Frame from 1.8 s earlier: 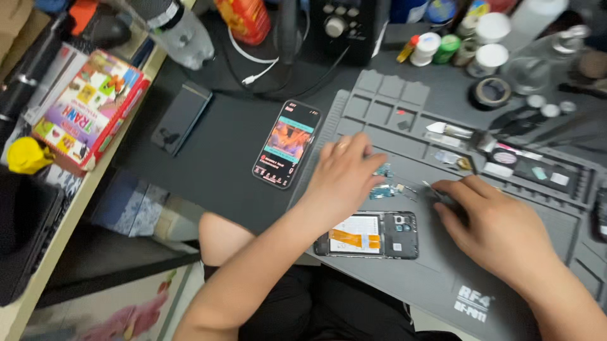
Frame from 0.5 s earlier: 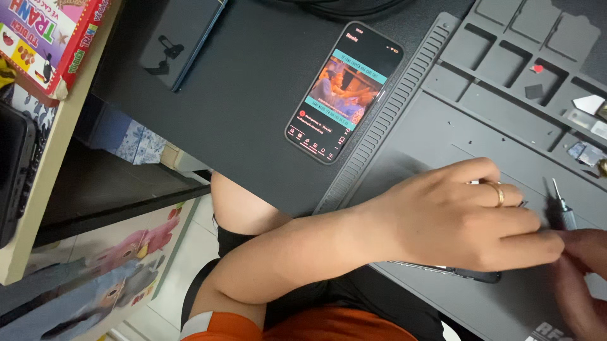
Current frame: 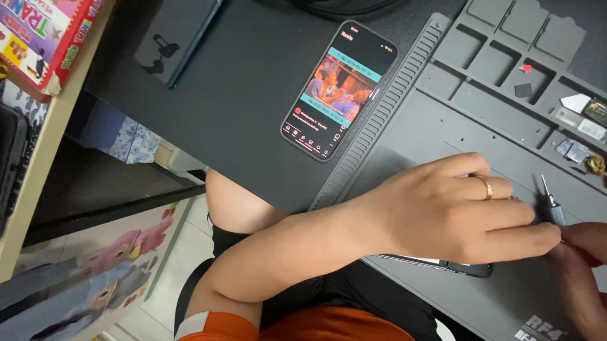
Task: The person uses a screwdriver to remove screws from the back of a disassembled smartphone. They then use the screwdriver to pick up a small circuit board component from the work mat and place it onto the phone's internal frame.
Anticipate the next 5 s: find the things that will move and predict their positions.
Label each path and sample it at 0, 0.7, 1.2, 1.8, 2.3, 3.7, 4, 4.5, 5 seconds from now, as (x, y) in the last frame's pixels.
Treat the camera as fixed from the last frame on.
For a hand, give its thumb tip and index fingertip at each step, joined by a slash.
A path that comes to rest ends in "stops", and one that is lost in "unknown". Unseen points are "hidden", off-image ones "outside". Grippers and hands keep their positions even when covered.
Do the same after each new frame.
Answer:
small teal circuit board: hidden (538, 248) (541, 276) (537, 268) (528, 242) (519, 245) (520, 245) (522, 248) (524, 248)
left hand: (521, 207)/(537, 227) (545, 238)/(493, 229) (532, 271)/(511, 270) (533, 257)/(507, 248) (543, 251)/(497, 236) (539, 256)/(495, 230) (540, 256)/(508, 226) (543, 257)/(516, 230) (544, 255)/(515, 230)
right hand: (554, 247)/(545, 234) (538, 277)/(540, 234) (542, 289)/(516, 267) (529, 284)/(524, 267) (525, 263)/(539, 229) (519, 276)/(527, 235) (518, 272)/(531, 236) (512, 274)/(528, 239) (508, 275)/(523, 239)

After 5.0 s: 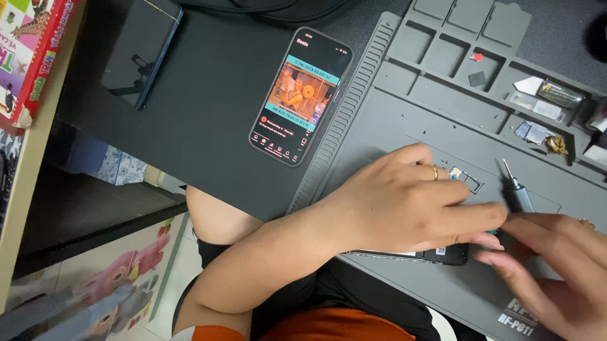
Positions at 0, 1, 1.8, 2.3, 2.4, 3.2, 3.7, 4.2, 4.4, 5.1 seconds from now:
grey precision screwdriver: (520, 194) (520, 194) (520, 195) (521, 193) (526, 191) (569, 192) (567, 161) (537, 198) (565, 187) (567, 181)
small teal circuit board: (493, 232) (502, 253) (460, 194) (438, 163) stops
left hand: (503, 238)/(477, 216) (497, 243)/(454, 230) (467, 166)/(434, 170) (444, 145)/(416, 149) (443, 146)/(418, 145) (407, 243)/(400, 198) (410, 246)/(409, 207) (394, 259)/(383, 220) (389, 265)/(381, 227) (380, 251)/(370, 232)
right hand: (483, 260)/(494, 223) (504, 262)/(490, 238) (508, 205)/(516, 175) (515, 198)/(529, 183) (517, 197)/(530, 181) (546, 203)/(560, 171) (548, 171)/(562, 146) (520, 211)/(529, 186) (545, 195)/(550, 172) (572, 180)/(561, 155)

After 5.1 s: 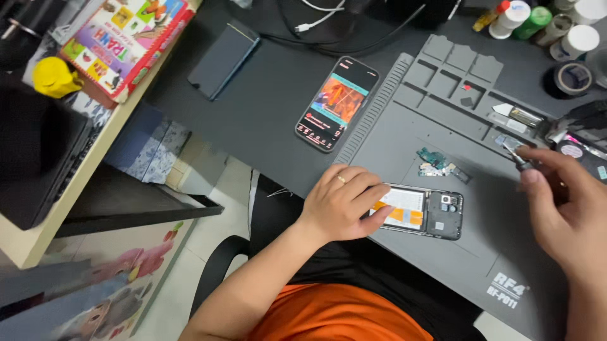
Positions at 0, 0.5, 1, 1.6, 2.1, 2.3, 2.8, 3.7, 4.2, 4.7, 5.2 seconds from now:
grey precision screwdriver: (525, 167) (517, 188) (508, 193) (512, 192) (510, 191) (509, 192) (510, 196) stops
right hand: (530, 168)/(522, 153) (505, 194)/(526, 179) (498, 201)/(515, 184) (503, 196)/(517, 179) (499, 193)/(513, 179) (499, 196)/(511, 180) (500, 197)/(510, 182) (494, 202)/(502, 189) stops

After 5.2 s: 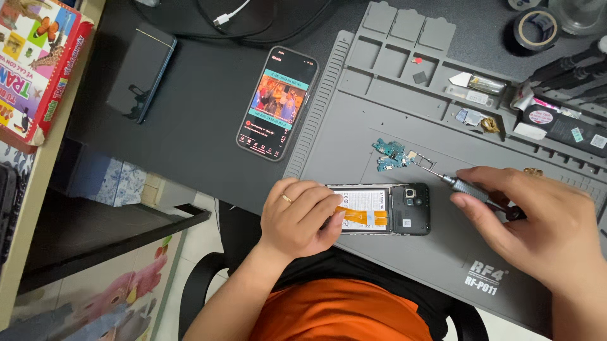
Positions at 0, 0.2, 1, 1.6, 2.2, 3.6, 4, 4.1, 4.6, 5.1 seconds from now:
grey precision screwdriver: (469, 189) (469, 190) (470, 188) (492, 179) (483, 178) (478, 178) (478, 183) stops
right hand: (458, 195)/(467, 183) (459, 196)/(465, 183) (458, 194)/(467, 180) (479, 184)/(500, 169) (474, 182)/(490, 171) (467, 184)/(475, 177) (468, 190)/(475, 179) stops

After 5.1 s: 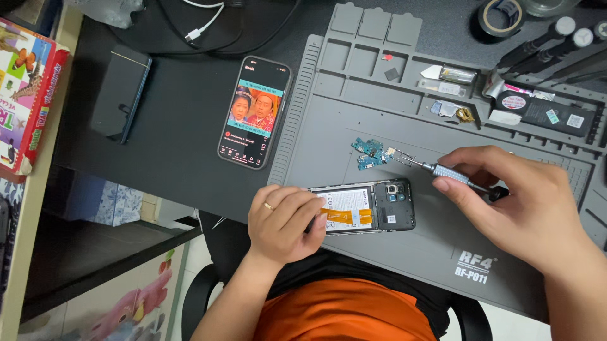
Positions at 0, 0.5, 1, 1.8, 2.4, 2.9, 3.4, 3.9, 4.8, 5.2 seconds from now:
grey precision screwdriver: (451, 174) (450, 173) (450, 174) (468, 152) (464, 152) (460, 155) (454, 163) (452, 170) (450, 173) (448, 173)
disassembled smartphone with exposed battery: (355, 207) (355, 207) (355, 207) (359, 212) (348, 211) (347, 210) (343, 200) stops
left hand: (320, 214)/(320, 204) (320, 215)/(320, 203) (320, 215)/(320, 204) (362, 229)/(347, 196) (350, 215)/(356, 192) (356, 240)/(351, 180) (351, 221)/(349, 198) (339, 227)/(338, 205) (346, 233)/(342, 203) (342, 229)/(340, 203)
right hand: (443, 184)/(448, 170) (442, 184)/(448, 170) (443, 182)/(448, 170) (456, 161)/(463, 149) (454, 160)/(459, 148) (451, 162)/(456, 151) (446, 169)/(451, 156) (443, 176)/(453, 169) stops

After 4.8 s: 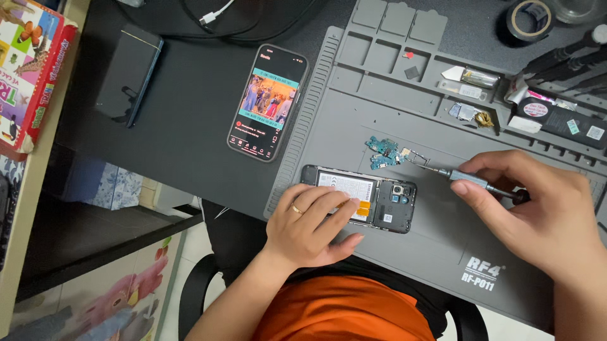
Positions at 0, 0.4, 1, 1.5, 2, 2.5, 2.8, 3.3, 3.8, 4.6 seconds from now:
grey precision screwdriver: (469, 179) (466, 179) (464, 179) (463, 181) (473, 176) (494, 174) (488, 184) (475, 179) (448, 185) (458, 197)
left hand: (360, 234)/(356, 203) (357, 230)/(355, 203) (356, 227)/(354, 201) (354, 227)/(354, 202) (355, 224)/(355, 202) (383, 238)/(382, 217) stops
right hand: (461, 184)/(470, 175) (458, 183)/(467, 174) (456, 186)/(463, 178) (457, 187)/(463, 179) (463, 179)/(474, 172) (480, 176)/(498, 161) (461, 187)/(473, 174) (451, 185)/(452, 181) (429, 192)/(429, 179) (431, 207)/(433, 192)

